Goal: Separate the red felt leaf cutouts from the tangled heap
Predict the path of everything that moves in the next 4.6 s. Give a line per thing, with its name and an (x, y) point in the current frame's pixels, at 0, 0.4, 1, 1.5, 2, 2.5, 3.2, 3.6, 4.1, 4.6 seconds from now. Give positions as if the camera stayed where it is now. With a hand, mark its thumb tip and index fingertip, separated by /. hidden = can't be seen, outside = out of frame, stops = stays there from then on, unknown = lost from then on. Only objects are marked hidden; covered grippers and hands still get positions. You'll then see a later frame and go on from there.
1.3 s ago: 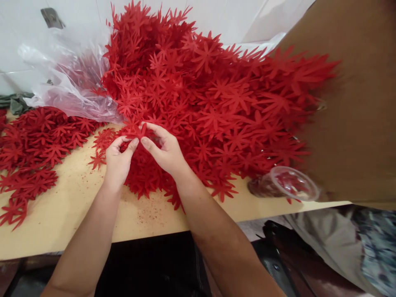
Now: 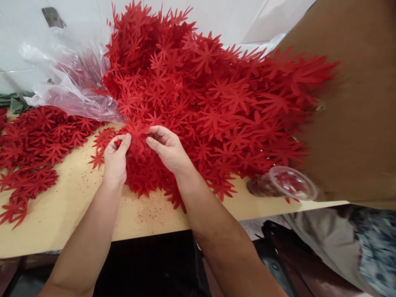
red felt leaf cutout: (138, 135) (138, 136) (145, 146) (140, 137) (143, 136) (140, 139) (141, 138) (144, 143) (145, 135) (145, 141)
left hand: (130, 134)/(126, 140) (131, 134)/(125, 141) (147, 144)/(143, 142) (136, 137)/(128, 125) (141, 138)/(137, 128) (137, 139)/(132, 126) (132, 141)/(134, 130) (147, 144)/(147, 139) (133, 137)/(122, 123) (142, 141)/(141, 138)
right hand: (145, 140)/(145, 133) (153, 130)/(156, 132) (145, 136)/(145, 132) (149, 134)/(146, 124) (144, 137)/(149, 137) (163, 123)/(169, 125) (154, 129)/(157, 132) (147, 133)/(148, 136) (149, 133)/(153, 132) (146, 137)/(148, 134)

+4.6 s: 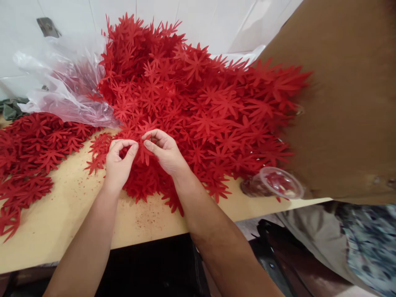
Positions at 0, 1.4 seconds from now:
red felt leaf cutout: (142, 147) (131, 142)
left hand: (139, 147)/(137, 144) (126, 139)/(124, 143)
right hand: (142, 143)/(144, 140) (147, 135)/(149, 133)

